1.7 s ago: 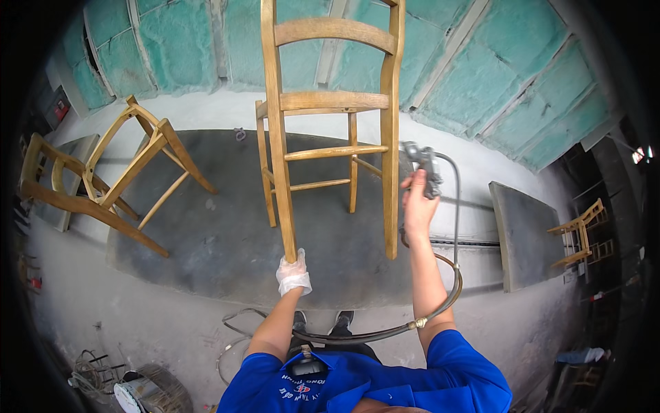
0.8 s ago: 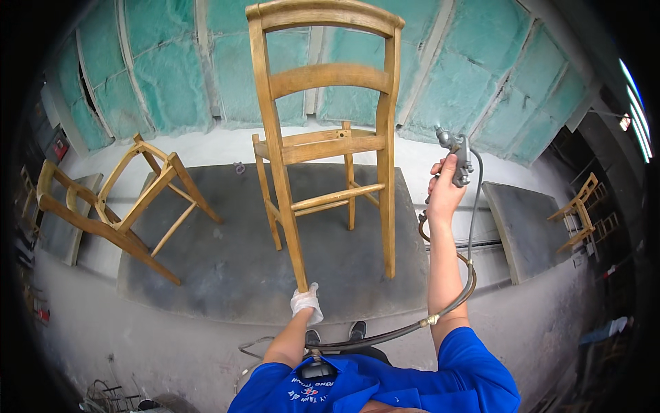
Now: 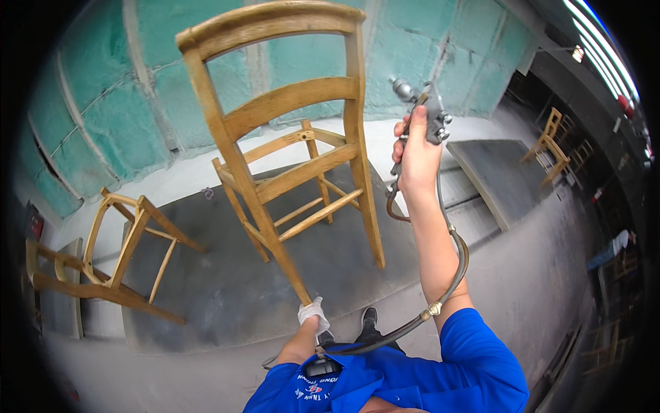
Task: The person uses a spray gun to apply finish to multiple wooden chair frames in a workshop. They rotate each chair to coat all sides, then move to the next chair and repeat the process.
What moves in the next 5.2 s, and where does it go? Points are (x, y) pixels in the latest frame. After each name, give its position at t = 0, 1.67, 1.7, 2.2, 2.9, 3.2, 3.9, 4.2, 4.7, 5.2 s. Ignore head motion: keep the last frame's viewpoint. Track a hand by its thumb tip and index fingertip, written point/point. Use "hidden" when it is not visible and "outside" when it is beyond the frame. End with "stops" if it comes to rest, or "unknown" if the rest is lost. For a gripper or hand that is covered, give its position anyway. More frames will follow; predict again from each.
wooden chair frame: (299, 170) (322, 199) stops
metal spray gun: (426, 112) (460, 303) (460, 299) (452, 224) (389, 128) (375, 160) (381, 168) (388, 175) (404, 159) (399, 151)
spray gun hose: (402, 330) (390, 382) (392, 379) (417, 324) (447, 241) (441, 252) (446, 248) (468, 247) (474, 241) (465, 245)
left hand: (320, 297)/(312, 304) (329, 321)/(326, 322) (331, 325)/(327, 327) (313, 320)/(310, 334) (369, 315)/(381, 324) (373, 330)/(389, 336) (386, 324)/(399, 333) (389, 309)/(401, 317) (391, 300)/(402, 308) (389, 318)/(389, 325)
right hand: (422, 107)/(405, 121) (470, 300)/(449, 303) (470, 295)/(449, 298) (460, 217)/(446, 219) (389, 125)/(383, 134) (375, 156)/(370, 165) (377, 166)/(376, 174) (388, 176)/(389, 185) (406, 161)/(406, 170) (397, 151)/(393, 160)

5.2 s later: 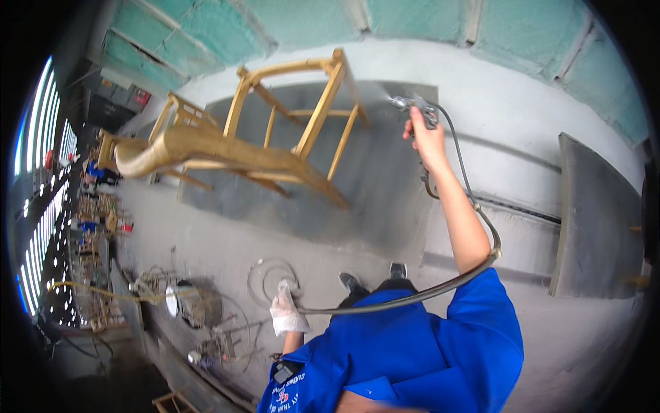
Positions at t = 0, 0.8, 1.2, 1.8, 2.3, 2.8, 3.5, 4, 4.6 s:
metal spray gun: (420, 110) (402, 221) (402, 258) (172, 225) (286, 204) (273, 221) (181, 230) (65, 251) (54, 298)
spray gun hose: (418, 297) (380, 349) (352, 377) (289, 377) (278, 324) (257, 305) (158, 316) (136, 308) (171, 327)
left hand: (279, 287)/(286, 292) (273, 298)/(285, 311) (267, 291)/(279, 305) (223, 327)/(235, 326) (201, 301)/(213, 304) (184, 248)/(192, 256) (193, 211)/(195, 227) (211, 223)/(209, 238) (210, 223)/(208, 239)
right hand: (412, 109)/(408, 120) (407, 210)/(396, 220) (425, 257)/(394, 246) (163, 232)/(176, 229) (282, 199)/(283, 206) (269, 223)/(277, 214) (183, 242)/(178, 223) (64, 253)/(72, 251) (67, 269)/(87, 303)

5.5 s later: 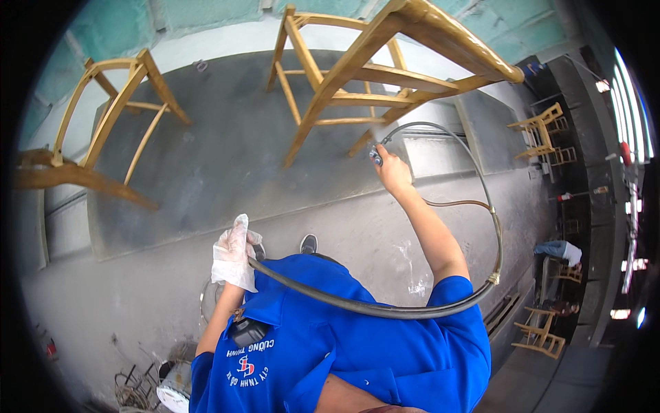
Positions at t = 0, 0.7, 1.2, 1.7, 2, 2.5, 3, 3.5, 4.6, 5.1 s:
wooden chair frame: (356, 81) (356, 81) (356, 81) (356, 81) (356, 81) (356, 81) (356, 81) (356, 81) (356, 95) (312, 66)
metal spray gun: (377, 154) (400, 155) (402, 140) (475, 131) (510, 141) (523, 184) (411, 192) (433, 202) (443, 230) (450, 193)
spray gun hose: (397, 312) (392, 292) (380, 304) (388, 318) (397, 334) (404, 328) (358, 275) (327, 249) (323, 233) (384, 262)
left hand: (241, 216)/(249, 239) (236, 212)/(244, 236) (228, 208)/(238, 234) (228, 203)/(236, 227) (236, 198)/(244, 224) (241, 196)/(248, 221) (236, 219)/(239, 242) (244, 112)/(243, 124) (247, 25)/(246, 31) (171, 129)/(162, 128)
right hand: (374, 163)/(378, 146) (391, 154)/(395, 151) (394, 137)/(392, 146) (468, 124)/(464, 127) (508, 132)/(495, 144) (517, 196)/(521, 169) (411, 186)/(402, 192) (435, 199)/(423, 205) (446, 225)/(433, 227) (455, 191)/(443, 191)

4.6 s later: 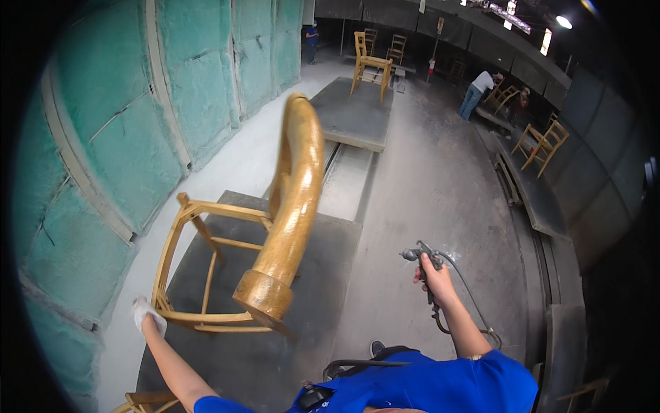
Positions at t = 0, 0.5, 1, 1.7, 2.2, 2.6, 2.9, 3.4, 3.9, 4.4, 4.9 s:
wooden chair frame: (258, 248) (217, 297) (258, 246) (291, 277) stops
metal spray gun: (426, 258) (396, 227) (419, 173) (345, 246) (342, 256) (334, 263) (377, 287) (342, 327) (357, 314) (359, 283) (365, 246)
spray gun hose: (371, 363) (423, 325) (465, 306) (430, 335) (418, 337) (447, 330) (463, 341) (453, 362) (455, 352) (460, 341) (432, 360)
left hand: (141, 294)/(145, 296) outside (260, 357)/(243, 377) outside outside outside outside outside outside (354, 404)/(371, 409) (259, 395)/(232, 389)
right hand: (424, 254)/(418, 265) (397, 221)/(391, 231) (434, 167)/(409, 160) (341, 244)/(342, 256) (335, 255)/(338, 264) (335, 268)/(332, 266) (377, 290)/(377, 300) (339, 331)/(339, 335) (357, 319)/(352, 321) (363, 292)/(358, 292) (361, 250)/(362, 258)

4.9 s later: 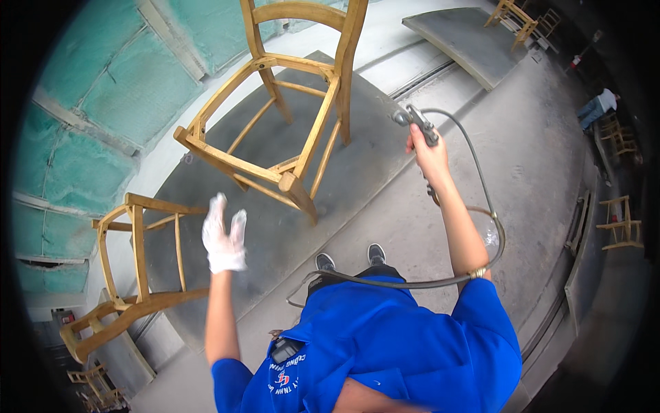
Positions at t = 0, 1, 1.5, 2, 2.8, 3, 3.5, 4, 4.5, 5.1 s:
wooden chair frame: (287, 108) (277, 97) (309, 105) stops
metal spray gun: (419, 124) (488, 206) (473, 153) (424, 167) (382, 177) (380, 186) (392, 158) (426, 145) (431, 147) (378, 184)
spray gun hose: (412, 285) (427, 305) (424, 297) (412, 264) (425, 296) (426, 295) (417, 297) (424, 310) (438, 311) (426, 326)
left hand: (241, 216)/(221, 200) (329, 171)/(283, 145) (362, 227)/(357, 228) (302, 263)/(313, 278) (279, 285)/(297, 297) (278, 295)/(298, 307) (286, 278)/(304, 293) (293, 267)/(308, 285) (307, 262)/(320, 278) (313, 283)/(322, 298)
right hand: (413, 124)/(410, 135) (500, 203)/(483, 206) (476, 150)/(463, 153) (416, 167)/(417, 170) (389, 184)/(378, 163) (384, 195)/(376, 178) (385, 161)/(388, 163) (418, 147)/(420, 159) (426, 150)/(424, 161) (375, 182)/(368, 195)

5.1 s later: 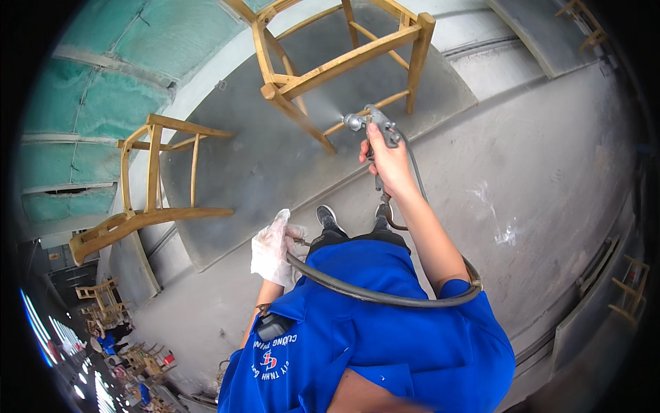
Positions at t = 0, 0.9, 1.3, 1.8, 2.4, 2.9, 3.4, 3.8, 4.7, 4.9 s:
metal spray gun: (377, 128) (298, 187) (249, 159) (285, 119) (451, 80) (349, 79) (335, 78) (338, 69) (364, 61) (366, 67)
spray gun hose: (387, 298) (324, 321) (274, 337) (272, 316) (361, 253) (348, 222) (347, 213) (346, 203) (334, 191) (336, 199)
left hand: (284, 216)/(293, 234) (222, 237)/(226, 232) (209, 214)/(222, 220) (214, 211)/(225, 228) (259, 181)/(271, 205) (250, 205)/(265, 223) (252, 205)/(266, 222) (254, 203)/(265, 220) (238, 202)/(252, 220) (242, 191)/(253, 208)
right hand: (372, 126)/(365, 138) (307, 202)/(296, 177) (271, 187)/(237, 151) (271, 136)/(287, 122) (443, 76)/(439, 87) (356, 79)/(349, 85) (329, 77)/(330, 85) (335, 75)/(336, 71) (358, 58)/(363, 63) (359, 66)/(365, 70)

